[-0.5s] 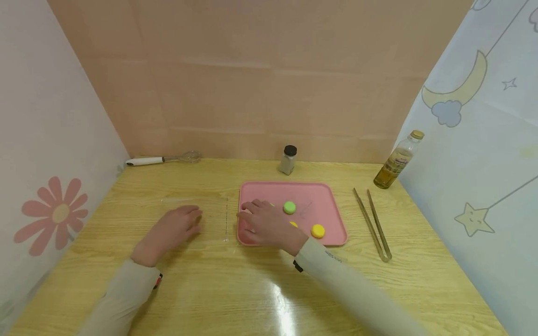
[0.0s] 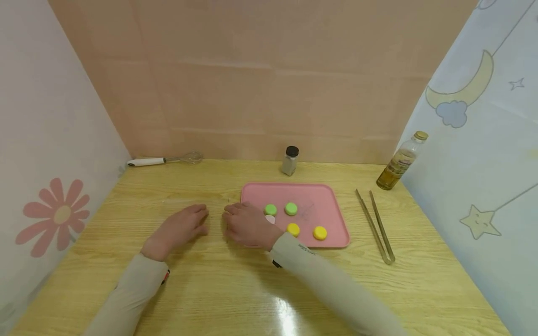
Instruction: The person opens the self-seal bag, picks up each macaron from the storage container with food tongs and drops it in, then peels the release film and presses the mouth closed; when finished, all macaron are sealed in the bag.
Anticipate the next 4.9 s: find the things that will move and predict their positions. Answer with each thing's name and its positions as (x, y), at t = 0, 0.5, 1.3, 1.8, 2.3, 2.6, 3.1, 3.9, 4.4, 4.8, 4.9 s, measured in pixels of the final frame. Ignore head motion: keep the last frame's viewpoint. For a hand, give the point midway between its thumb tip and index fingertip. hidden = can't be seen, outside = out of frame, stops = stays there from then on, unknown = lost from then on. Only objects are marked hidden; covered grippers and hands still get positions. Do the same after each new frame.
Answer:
left hand: (209, 222) (209, 223) (205, 227) (200, 225) (196, 219) (196, 217) (200, 218) (194, 225) (189, 217) stops

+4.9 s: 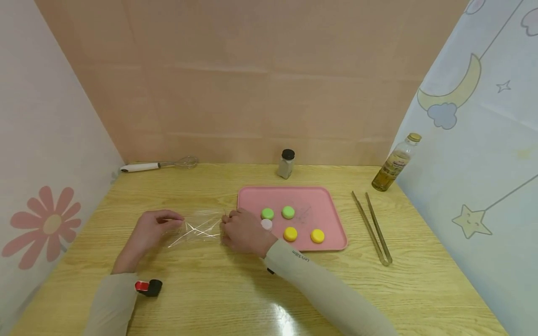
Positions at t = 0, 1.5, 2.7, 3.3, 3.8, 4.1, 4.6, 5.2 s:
right hand: (227, 237) (288, 228) (406, 255) (391, 248) (382, 233) (381, 232) (387, 234) (395, 233)

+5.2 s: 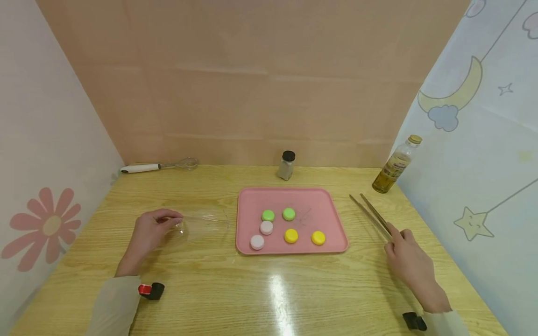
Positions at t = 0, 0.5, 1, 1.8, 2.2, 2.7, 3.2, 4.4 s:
metal food tongs: (381, 225) (374, 223) (369, 233) (371, 254) (365, 254) (362, 253) (357, 251) (300, 227)
yellow macaron: (318, 238) (318, 238) (318, 238) (318, 238) (318, 238) (317, 237) (314, 235) (259, 217)
right hand: (397, 235) (389, 236) (389, 247) (395, 268) (386, 266) (381, 265) (379, 264) (315, 236)

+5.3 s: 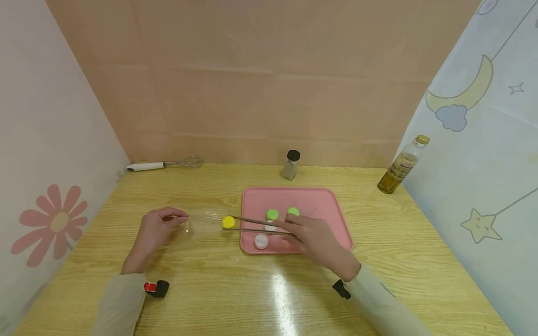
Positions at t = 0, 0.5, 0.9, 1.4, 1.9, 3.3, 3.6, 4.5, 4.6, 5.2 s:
metal food tongs: (266, 227) (249, 228) (235, 229) (226, 228) (221, 228) (221, 232) (232, 231) (276, 231) (286, 233) (314, 242)
yellow macaron: (229, 222) (212, 225) (199, 227) (189, 229) (184, 230) (177, 236) stops
right hand: (280, 233) (263, 233) (250, 232) (241, 231) (234, 231) (237, 233) (247, 234) (296, 239) (304, 241) (335, 252)

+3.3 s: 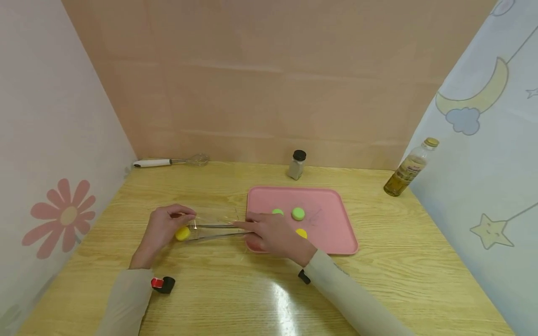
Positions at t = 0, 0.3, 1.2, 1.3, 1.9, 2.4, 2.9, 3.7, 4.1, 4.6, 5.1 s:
metal food tongs: (227, 231) (238, 230) (281, 231) (292, 233) (319, 243) (337, 253) (355, 259) (349, 256) (343, 254) (341, 254) (338, 250)
right hand: (242, 232) (253, 233) (302, 239) (310, 241) (341, 254) (360, 266) (374, 271) (369, 269) (361, 266) (359, 266) (355, 261)

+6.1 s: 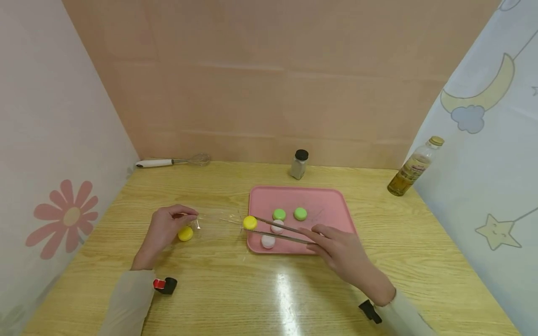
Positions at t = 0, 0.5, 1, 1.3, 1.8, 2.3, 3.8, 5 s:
metal food tongs: (290, 233) (275, 228) (260, 226) (252, 226) (241, 224) (232, 223) (232, 225) (280, 233)
yellow macaron: (250, 223) (236, 222) (222, 222) (214, 222) (204, 220) (197, 221) (193, 224) (192, 224)
right hand: (307, 241) (290, 237) (274, 233) (265, 232) (252, 229) (245, 227) (243, 229) (296, 242)

